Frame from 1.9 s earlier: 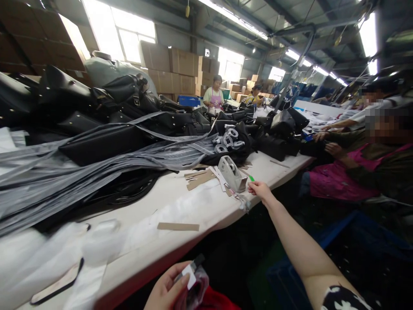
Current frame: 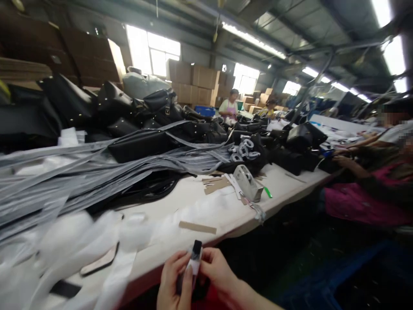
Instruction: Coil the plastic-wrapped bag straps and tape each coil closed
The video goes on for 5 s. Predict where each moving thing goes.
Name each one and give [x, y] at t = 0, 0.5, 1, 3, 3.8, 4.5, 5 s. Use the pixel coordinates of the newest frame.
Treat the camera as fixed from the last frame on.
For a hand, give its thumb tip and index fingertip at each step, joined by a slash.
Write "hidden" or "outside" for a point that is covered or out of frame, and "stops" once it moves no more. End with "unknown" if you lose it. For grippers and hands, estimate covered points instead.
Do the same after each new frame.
coiled plastic-wrapped strap with paper band: [194, 265] [229, 190] hidden hidden hidden hidden hidden
plastic-wrapped bag strap: hidden hidden hidden [255, 234] [216, 285] [213, 301] [219, 295]
right hand: [191, 264]/[192, 266] [229, 185]/[228, 190] [227, 190]/[227, 191] unknown

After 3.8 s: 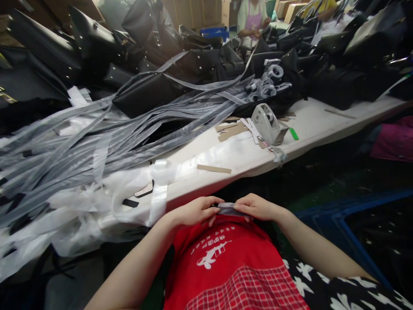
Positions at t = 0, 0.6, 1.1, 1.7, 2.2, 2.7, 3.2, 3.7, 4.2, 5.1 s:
plastic-wrapped bag strap: [227, 208] [226, 216] [231, 213] [233, 184] [246, 193] [232, 192] [214, 184] [238, 195] [236, 188] [227, 173]
left hand: [221, 209]/[227, 205] [233, 220]/[224, 230] unknown
right hand: [235, 207]/[243, 219] [227, 213]/[227, 217] [232, 211]/[230, 215] [237, 208]/[234, 212] [254, 188]/[252, 185] [239, 204]/[239, 220] [227, 227]/[227, 236] [245, 199]/[238, 183] [252, 195]/[249, 205] [236, 188]/[235, 203]

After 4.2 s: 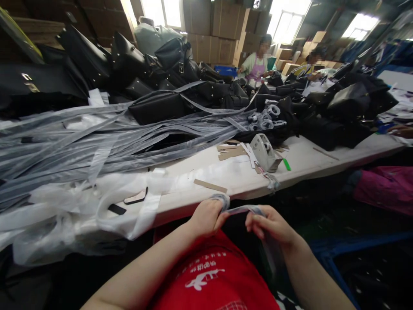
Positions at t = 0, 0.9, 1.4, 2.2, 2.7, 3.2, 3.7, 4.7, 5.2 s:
plastic-wrapped bag strap: [232, 208] [225, 191] [219, 207] [218, 225] [212, 236] [204, 247] [202, 246] [204, 248] [206, 249]
brown and white cardboard strip: [210, 186] [210, 186] [210, 186] [210, 186] [210, 186] [206, 185] [216, 223] [211, 226] [212, 227]
left hand: [230, 209]/[225, 213] [229, 195]/[227, 198] [219, 192]/[220, 217] [223, 206]/[226, 205] [218, 217]/[223, 219] [205, 226]/[210, 229] [203, 221]/[209, 228] [206, 224]/[208, 231] [208, 229]/[207, 234]
right hand: [248, 216]/[243, 227] [232, 208]/[229, 223] [230, 206]/[231, 214] [218, 218]/[219, 220] [214, 233]/[212, 231] [212, 189]/[213, 187] [217, 218]/[223, 221] [208, 225]/[213, 226] [207, 219]/[210, 231]

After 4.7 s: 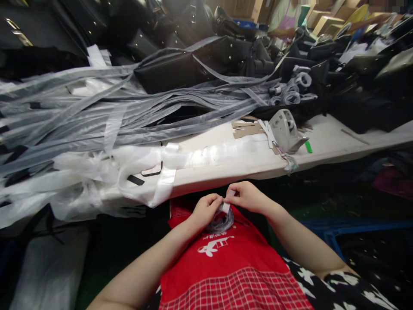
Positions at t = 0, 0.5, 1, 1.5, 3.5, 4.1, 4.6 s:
plastic-wrapped bag strap: [222, 220] [223, 221] [223, 221] [223, 222] [247, 203] [226, 191] [222, 192]
brown and white cardboard strip: [227, 201] [228, 203] [223, 204] [223, 208] [267, 195] [230, 188] [222, 187]
left hand: [224, 199]/[225, 206] [227, 205]/[224, 209] [225, 205]/[222, 208] [228, 208]/[222, 204] [247, 194]/[244, 191] [231, 189]/[228, 184] [225, 188]/[222, 182]
right hand: [226, 201]/[230, 202] [224, 195]/[226, 206] [227, 200]/[226, 206] [224, 207]/[229, 207] [306, 144]/[307, 148] [257, 174]/[256, 175] [228, 189]/[231, 195]

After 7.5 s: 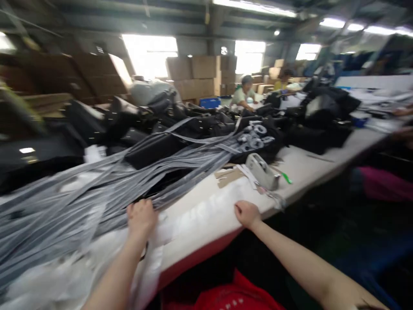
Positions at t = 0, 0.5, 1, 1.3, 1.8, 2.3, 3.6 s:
plastic-wrapped bag strap: [158, 202] [157, 205] [155, 209] [164, 198] [288, 266] [257, 286] [246, 284]
right hand: [236, 209]/[236, 212] [236, 206]/[237, 207] [238, 208]/[236, 210] [234, 204]/[233, 211] [333, 184]/[319, 184] unknown

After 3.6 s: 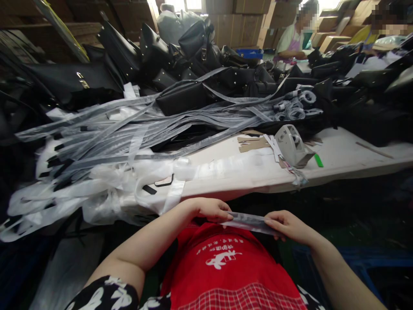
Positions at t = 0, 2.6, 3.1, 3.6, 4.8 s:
plastic-wrapped bag strap: [248, 222] [259, 198] [247, 177] [266, 189] [252, 188]
left hand: [234, 220]/[231, 224] [265, 208]/[263, 201] [236, 161]/[244, 174] [252, 188]/[246, 204] [251, 189]/[238, 200]
right hand: [264, 220]/[264, 230] [273, 224]/[268, 232] [257, 207]/[253, 207] [275, 187]/[272, 197] [264, 187]/[264, 197]

